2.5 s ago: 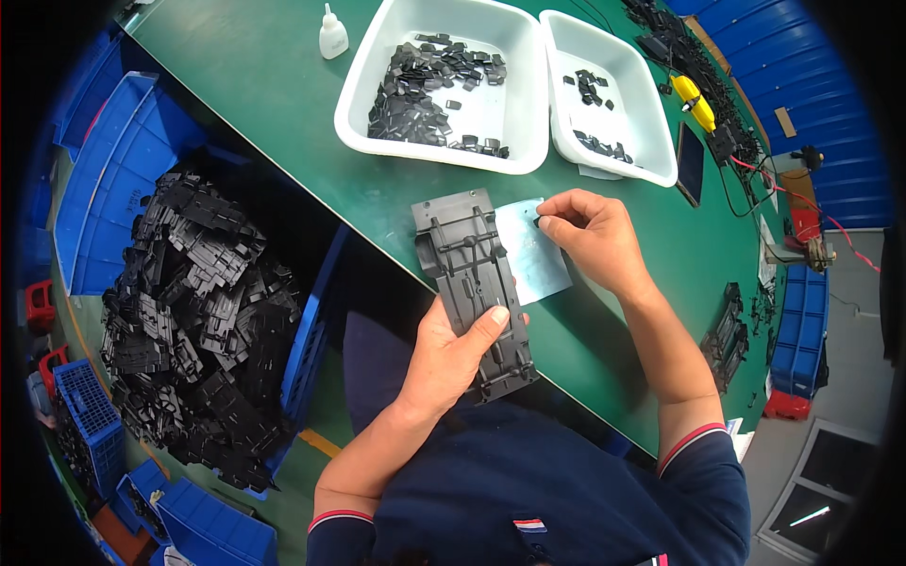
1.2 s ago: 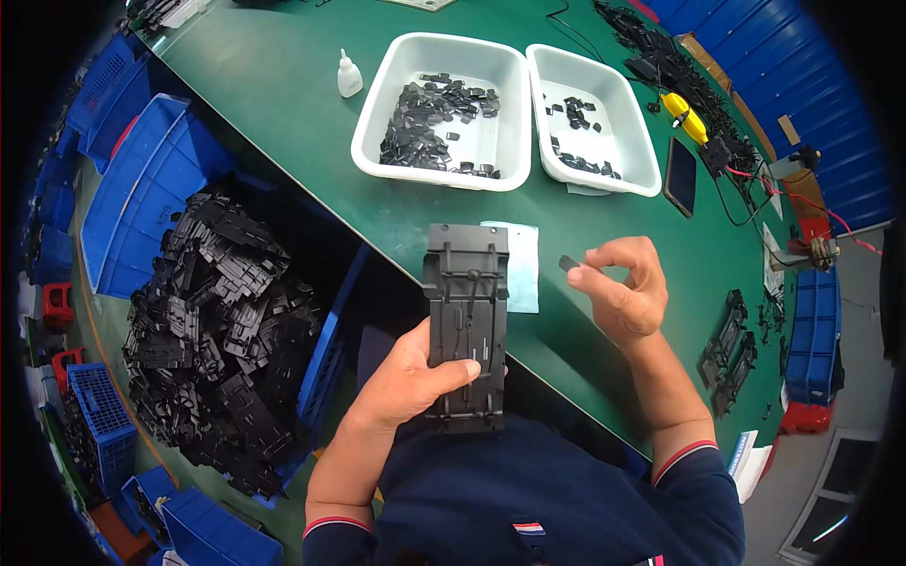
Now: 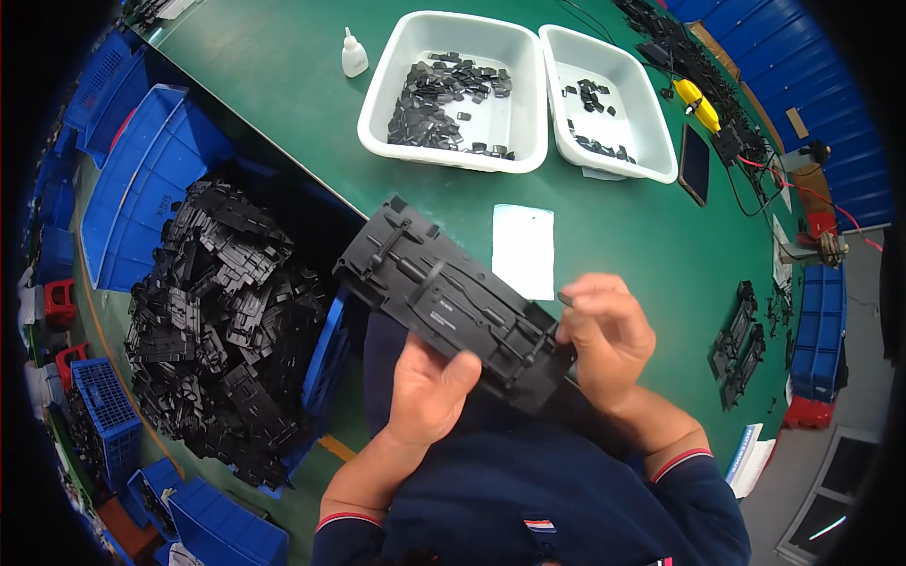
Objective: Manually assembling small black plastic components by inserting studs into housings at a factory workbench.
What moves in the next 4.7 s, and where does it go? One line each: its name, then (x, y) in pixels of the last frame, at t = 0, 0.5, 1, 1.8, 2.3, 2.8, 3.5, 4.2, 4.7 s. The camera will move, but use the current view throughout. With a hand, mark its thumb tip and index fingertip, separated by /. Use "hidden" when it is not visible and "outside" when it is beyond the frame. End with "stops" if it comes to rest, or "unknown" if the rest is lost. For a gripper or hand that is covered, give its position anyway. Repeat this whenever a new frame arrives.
black plastic toy car chassis: (453, 304) (463, 301) (465, 299) (458, 317) (476, 326) (480, 324) (483, 326) (448, 318) (436, 316)
small black plastic tab: (565, 297) (541, 230) (548, 221) (542, 321) (520, 299) (523, 300) (521, 302) hidden hidden
left hand: (476, 367)/(462, 294) (490, 315)/(491, 296) (495, 310)/(498, 289) (499, 347)/(507, 331) (515, 359)/(519, 341) (516, 358)/(517, 340) (517, 359)/(517, 335) (481, 340)/(490, 329) (470, 335)/(478, 327)
right hand: (575, 310)/(582, 300) (548, 227)/(544, 222) (560, 230)/(559, 219) (560, 325)/(548, 329) (541, 308)/(526, 307) (542, 309)/(529, 309) (546, 315)/(528, 309) (496, 128)/(488, 115) (478, 105)/(468, 103)

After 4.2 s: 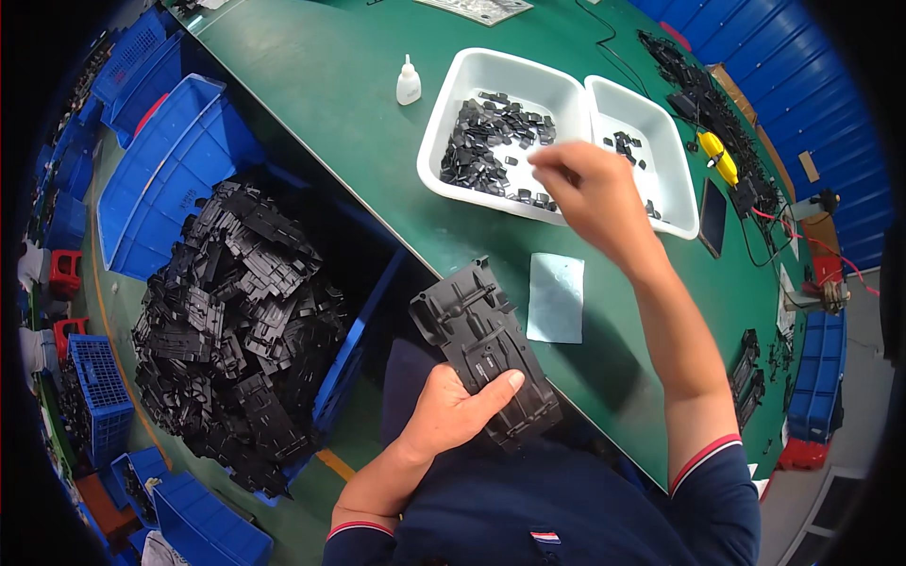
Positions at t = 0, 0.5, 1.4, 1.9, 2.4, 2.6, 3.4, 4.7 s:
black plastic toy car chassis: (486, 354) (474, 350) (506, 348) (506, 349) (525, 351) (531, 356) (541, 358) (512, 349)
small black plastic tab: hidden hidden (571, 273) (568, 268) (575, 341) (570, 363) (538, 395) hidden
left hand: (516, 376)/(523, 366) (505, 371)/(512, 364) (532, 367)/(537, 342) (532, 367)/(539, 345) (556, 380)/(559, 370) (559, 390)/(564, 374) (549, 407)/(545, 402) (538, 395)/(538, 388)
right hand: (545, 180)/(539, 166) (523, 150)/(512, 146) (583, 277)/(575, 268) (580, 271)/(572, 258) (589, 346)/(586, 345) (579, 369)/(576, 373) (554, 400)/(547, 402) (574, 373)/(570, 357)

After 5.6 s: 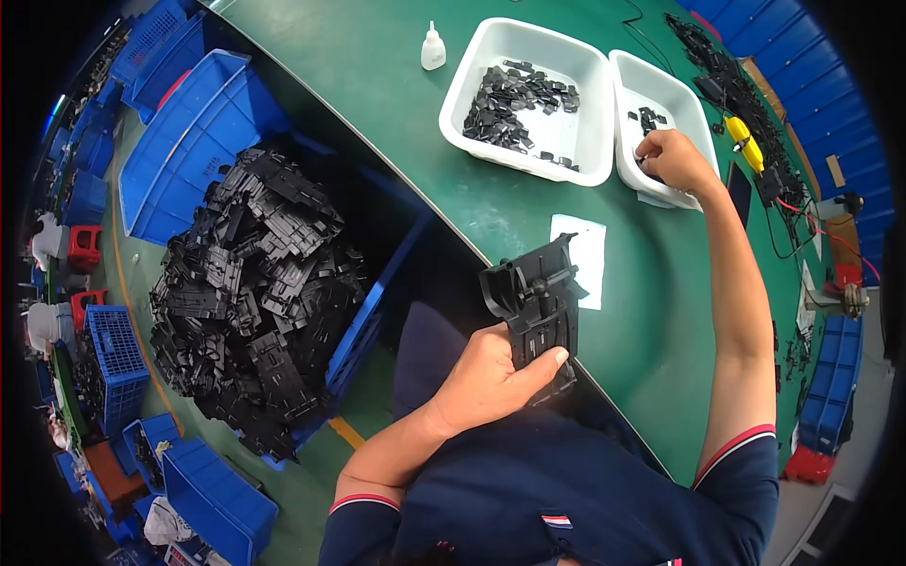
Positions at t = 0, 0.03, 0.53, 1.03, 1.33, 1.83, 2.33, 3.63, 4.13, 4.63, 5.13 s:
black plastic toy car chassis: (538, 317) (537, 318) (518, 319) (526, 314) (527, 314) (528, 315) (514, 299) (504, 295) (495, 286) (506, 293) (522, 296)
small black plastic tab: (640, 160) (641, 160) (694, 201) (606, 247) (595, 239) (589, 236) (607, 314) (591, 348) hidden hidden hidden
small black plastic tab: hidden hidden hidden hidden hidden hidden hidden hidden hidden (637, 167) (680, 225)
left hand: (560, 350)/(556, 350) (560, 352)/(556, 352) (542, 336)/(548, 322) (549, 327)/(555, 309) (551, 328)/(559, 309) (552, 324)/(560, 319) (544, 314)/(552, 304) (541, 329)/(542, 291) (521, 301)/(526, 292) (528, 308)/(534, 308) (544, 306)/(549, 300)
right hand: (650, 167)/(644, 156) (650, 164)/(644, 153) (695, 207)/(692, 191) (610, 248)/(606, 243) (606, 244)/(598, 233) (603, 239)/(595, 229) (623, 319)/(620, 310) (602, 363)/(600, 353) (662, 270)/(664, 252) (643, 163)/(645, 165) (687, 226)/(679, 213)

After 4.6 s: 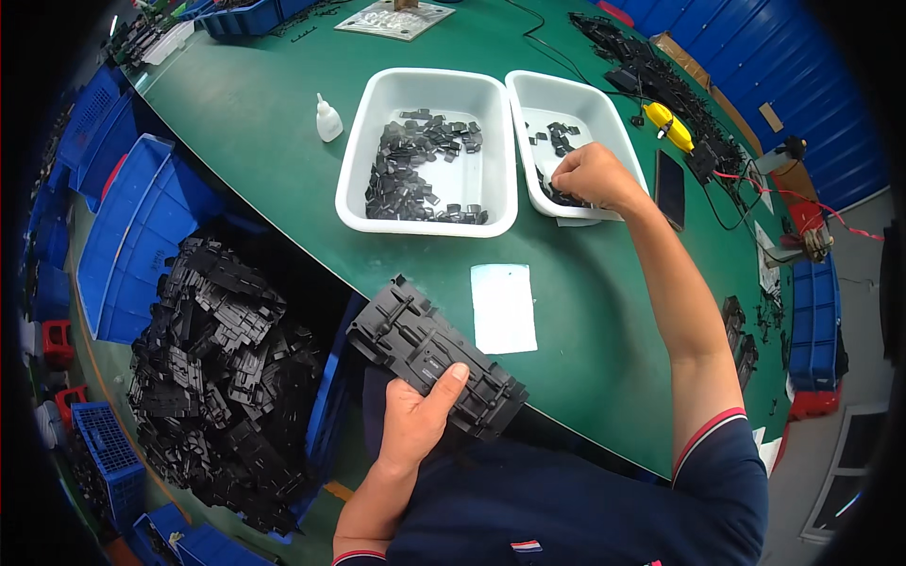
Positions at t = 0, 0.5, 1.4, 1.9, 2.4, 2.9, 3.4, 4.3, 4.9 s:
black plastic toy car chassis: (436, 357) (455, 358) (455, 358) (448, 364) (453, 364) (451, 362) (449, 361) (468, 375) (497, 378)
small black plastic tab: (552, 187) (603, 242) (515, 278) (538, 363) (520, 430) (521, 427) (520, 432) hidden hidden
left hand: (460, 367)/(466, 364) (474, 362)/(480, 353) (479, 361)/(485, 344) (478, 355)/(485, 341) (490, 359)/(498, 348) (497, 362)/(506, 365) (495, 358)/(504, 362) (518, 374)/(520, 366) (535, 382)/(537, 369)
right hand: (558, 181)/(561, 182) (610, 241)/(599, 230) (524, 277)/(518, 266) (558, 366)/(544, 361) (535, 433)/(526, 439) (532, 434)/(525, 434) (539, 431)/(537, 425) (566, 416)/(572, 408) (549, 423)/(554, 424)

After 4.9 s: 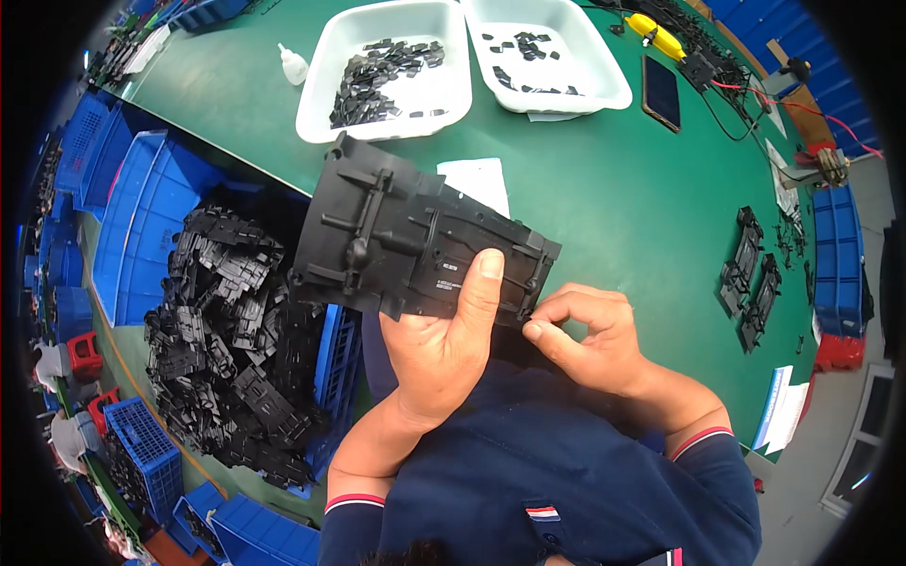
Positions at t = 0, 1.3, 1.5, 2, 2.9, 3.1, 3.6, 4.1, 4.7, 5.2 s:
black plastic toy car chassis: (432, 243) (742, 250) (749, 253) (748, 266) stops
black plastic toy car chassis: hidden hidden hidden hidden (192, 312) (186, 316) (259, 291) (370, 258) (419, 235) (344, 268)
left hand: (491, 258)/(491, 243) (473, 290)/(472, 254) (415, 296)/(411, 265) (294, 308)/(284, 300) (204, 291)/(182, 334) (186, 300)/(186, 320) (251, 290)/(225, 287) (355, 256)/(351, 239) (365, 280)/(287, 258) (369, 265)/(373, 230)
right hand: (532, 325)/(538, 327) (718, 246)/(740, 254) (733, 259)/(753, 267) (508, 64)/(510, 62) (428, 101)/(426, 96) (436, 84)/(432, 85) (448, 85)/(428, 73) (532, 219)/(523, 202) (516, 258)/(510, 242) (522, 220)/(519, 206)

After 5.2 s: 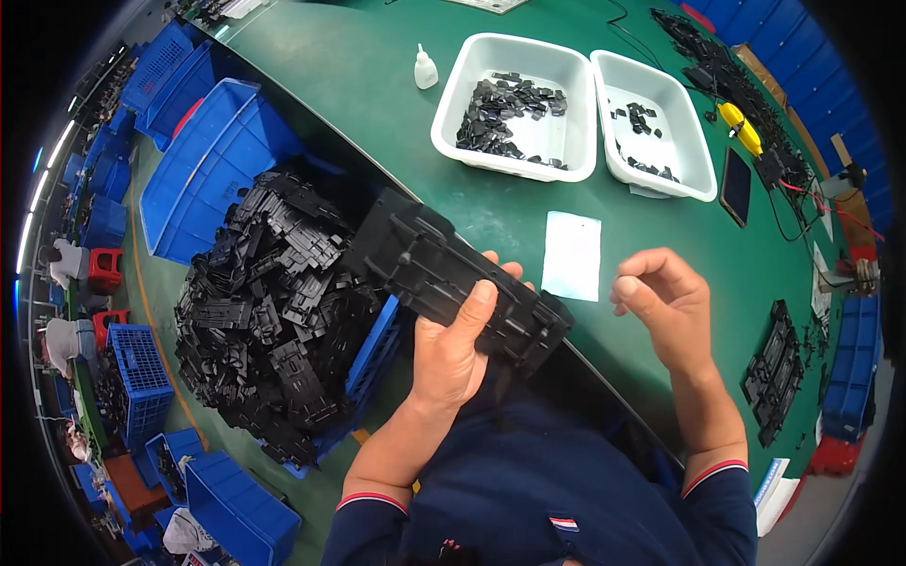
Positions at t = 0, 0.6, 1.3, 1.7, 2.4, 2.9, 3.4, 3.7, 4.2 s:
black plastic toy car chassis: (456, 283) (507, 397) (461, 465) (457, 374) (515, 305) (499, 279) (497, 266) (520, 275) (540, 287)
small black plastic tab: hidden (644, 235) (615, 227) (593, 230) (581, 232) (600, 287) (600, 323) (594, 295) (592, 273)
left hand: (485, 288)/(488, 256) (514, 464)/(544, 365) (391, 403)/(508, 443) (407, 379)/(486, 352) (526, 300)/(528, 267) (507, 283)/(517, 247) (510, 282)/(526, 245) (545, 303)/(559, 264) (569, 326)/(578, 301)
right hand: (621, 284)/(620, 271) (653, 233)/(647, 227) (625, 229)/(619, 223) (606, 233)/(599, 227) (591, 233)/(588, 227) (614, 299)/(609, 286) (607, 331)/(604, 326) (596, 307)/(602, 295) (597, 288)/(601, 273)

